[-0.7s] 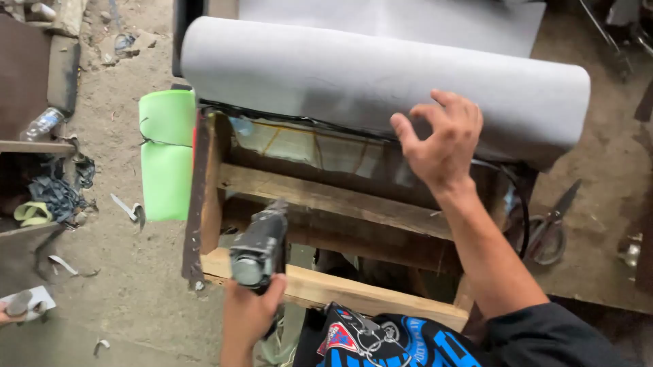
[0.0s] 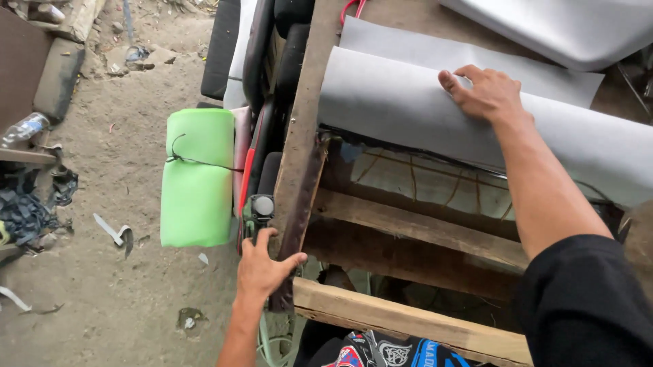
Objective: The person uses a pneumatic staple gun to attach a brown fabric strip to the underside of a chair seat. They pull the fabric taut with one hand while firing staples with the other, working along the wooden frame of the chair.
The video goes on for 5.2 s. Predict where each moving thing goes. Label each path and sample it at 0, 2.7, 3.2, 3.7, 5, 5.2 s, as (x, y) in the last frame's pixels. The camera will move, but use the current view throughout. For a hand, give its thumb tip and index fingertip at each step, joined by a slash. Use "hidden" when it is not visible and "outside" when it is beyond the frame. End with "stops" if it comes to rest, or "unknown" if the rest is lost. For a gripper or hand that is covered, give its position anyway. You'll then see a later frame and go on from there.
pneumatic staple gun: (259, 214) hidden hidden (262, 249) outside (319, 355)
wooden chair seat frame with brown vinyl cover: (459, 209) hidden hidden (433, 207) (469, 269) (454, 232)
strip of staples: hidden hidden (413, 60) (441, 14) outside outside
right hand: (442, 71)/(456, 74) (408, 102)/(419, 118) (420, 80)/(429, 65) (443, 30)/(448, 29) (436, 321)/(454, 291) (414, 255)/(406, 234)

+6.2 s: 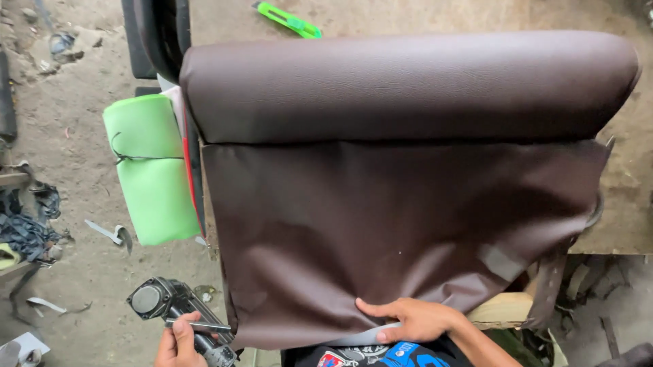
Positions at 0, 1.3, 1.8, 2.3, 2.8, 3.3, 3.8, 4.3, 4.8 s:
pneumatic staple gun: (179, 318) (190, 320) outside (423, 345) (462, 332) (431, 333) (420, 332) (430, 353) (454, 349)
wooden chair seat frame with brown vinyl cover: (403, 189) (390, 194) (397, 175) stops
strip of staples: (202, 325) (204, 329) outside (358, 335) outside hidden hidden hidden hidden
left hand: (177, 316)/(201, 317) (201, 333)/(217, 330) outside (349, 337)/(371, 349) outside/(394, 359) outside outside outside/(468, 362) outside/(471, 316)
right hand: (380, 337)/(359, 302) (377, 211)/(361, 214) (349, 311)/(309, 294) (496, 343)/(419, 362) outside/(467, 326) outside/(435, 311) (455, 358)/(418, 302) outside/(421, 308) outside/(441, 321)

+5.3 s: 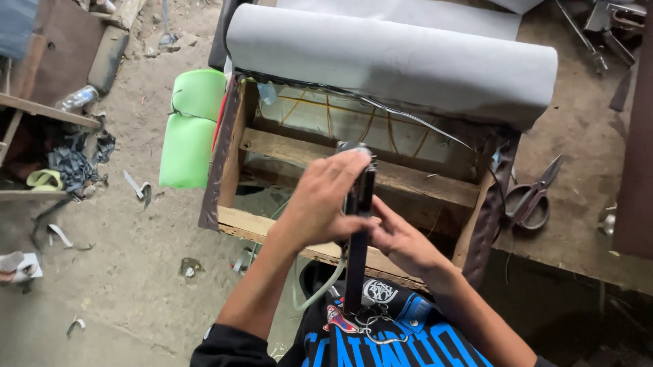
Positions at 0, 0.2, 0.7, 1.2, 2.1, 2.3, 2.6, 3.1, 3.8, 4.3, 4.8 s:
pneumatic staple gun: (360, 199) (353, 212) (335, 180) (295, 131) (347, 123) (349, 125) (351, 125) (354, 120) (348, 121) (370, 130) (376, 129)
long dark trim strip: (383, 107) (383, 107) (383, 107) (369, 112) stops
left hand: (378, 234)/(371, 160) (377, 192)/(358, 179) (319, 175)/(313, 160) (299, 135)/(316, 136) (357, 143)/(350, 140) (359, 145)/(353, 141) (361, 140)/(356, 133) (361, 135)/(355, 136) (359, 137)/(352, 142) (381, 148)/(375, 146) (385, 145)/(379, 141)
right hand: (368, 237)/(361, 188) (354, 251)/(348, 200) (354, 213)/(338, 193) (364, 102)/(377, 102) (375, 96)/(382, 109) (376, 98)/(384, 109) (376, 98)/(384, 109) (374, 96)/(382, 106) (386, 98)/(394, 105) (397, 99)/(403, 109) (398, 100)/(406, 110)

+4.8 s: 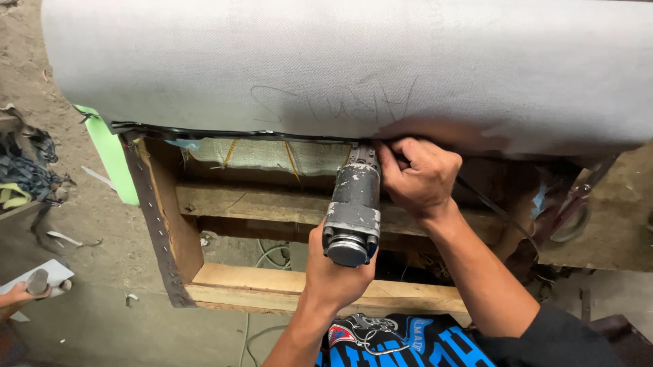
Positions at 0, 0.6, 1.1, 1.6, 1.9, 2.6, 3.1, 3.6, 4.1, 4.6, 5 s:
pneumatic staple gun: (354, 211) (358, 204) (350, 208) (370, 210) (386, 213) (394, 203) (372, 203) (382, 207) (420, 209) (427, 201) (419, 198)
long dark trim strip: (342, 140) (343, 137) (342, 141) (339, 141) (340, 142) (340, 134) (337, 135) (332, 137) (331, 137) (330, 135) (330, 130)
left hand: (372, 238)/(363, 237) (375, 230)/(362, 232) (372, 235)/(361, 245) (392, 241)/(384, 249) (403, 244)/(393, 242) (407, 234)/(399, 224) (395, 228)/(384, 237) (406, 237)/(399, 249) (441, 241)/(431, 250) (445, 234)/(436, 235) (437, 229)/(426, 237)
right hand: (380, 140)/(394, 158) (379, 140)/(391, 151) (403, 141)/(421, 151) (409, 138)/(423, 155) (409, 140)/(426, 156) (410, 136)/(426, 149) (436, 140)/(456, 151) (446, 139)/(467, 156) (448, 139)/(470, 159) (448, 139)/(467, 158) (463, 154)/(473, 149)

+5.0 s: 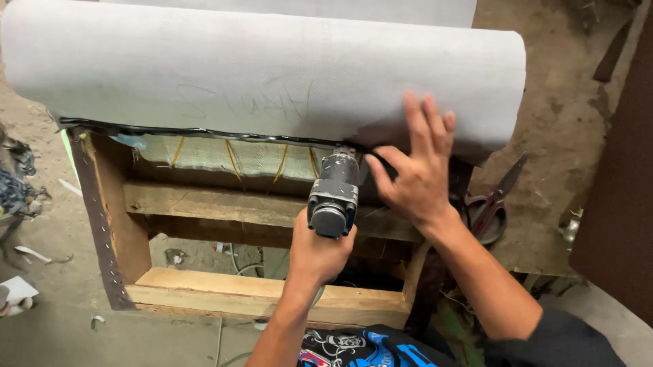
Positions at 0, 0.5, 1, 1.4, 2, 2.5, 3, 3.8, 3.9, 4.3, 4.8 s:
pneumatic staple gun: (335, 196) (276, 246) (193, 334) (239, 321) (342, 247) (349, 239) (352, 235) (347, 232) (352, 239) (370, 248) (388, 244)
wooden chair seat frame with brown vinyl cover: (273, 168) (282, 167) (275, 175) (262, 182) stops
long dark trim strip: (270, 139) (282, 131) (282, 131) (282, 131) (272, 153) stops
left hand: (350, 224)/(340, 231) (298, 280)/(291, 297) (219, 358)/outside (266, 345)/outside (358, 275)/(347, 292) (364, 267)/(353, 283) (367, 265)/(357, 270) (361, 263)/(352, 280) (367, 267)/(357, 280) (384, 277)/(375, 286) (396, 271)/(385, 265)
right hand: (370, 157)/(379, 152) (407, 275)/(439, 262) (390, 295)/(408, 291) (402, 272)/(442, 246) (408, 200)/(431, 214) (416, 196)/(429, 214) (417, 194)/(430, 213) (419, 196)/(433, 210) (418, 197)/(431, 213) (420, 197)/(431, 213) (420, 193)/(433, 208)

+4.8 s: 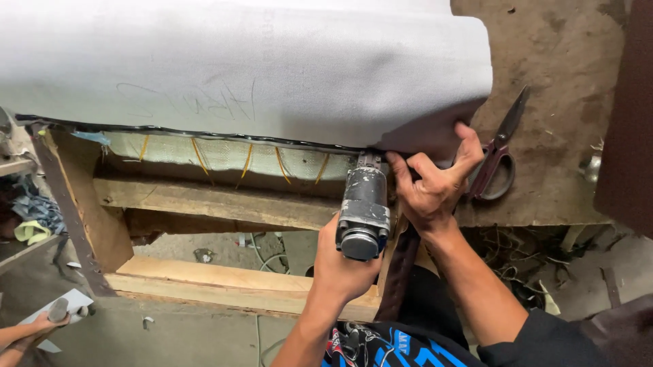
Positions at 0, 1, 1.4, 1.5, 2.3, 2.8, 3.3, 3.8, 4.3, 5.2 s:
pneumatic staple gun: (364, 210) (372, 214) (383, 214) (387, 214) (390, 211) (399, 215) (404, 211) (385, 221) (406, 214) (396, 204)
left hand: (376, 239)/(364, 233) (389, 242)/(376, 265) (405, 249)/(379, 260) (405, 244)/(381, 261) (406, 238)/(396, 241) (415, 245)/(402, 251) (421, 240)/(404, 243) (407, 251)/(398, 262) (422, 250)/(413, 254) (409, 245)/(413, 265)
right hand: (393, 149)/(412, 164) (407, 157)/(426, 175) (409, 154)/(429, 175) (409, 154)/(428, 175) (428, 161)/(443, 175) (432, 156)/(446, 171) (432, 155)/(447, 170) (436, 156)/(447, 163) (438, 154)/(436, 150) (454, 141)/(460, 166)

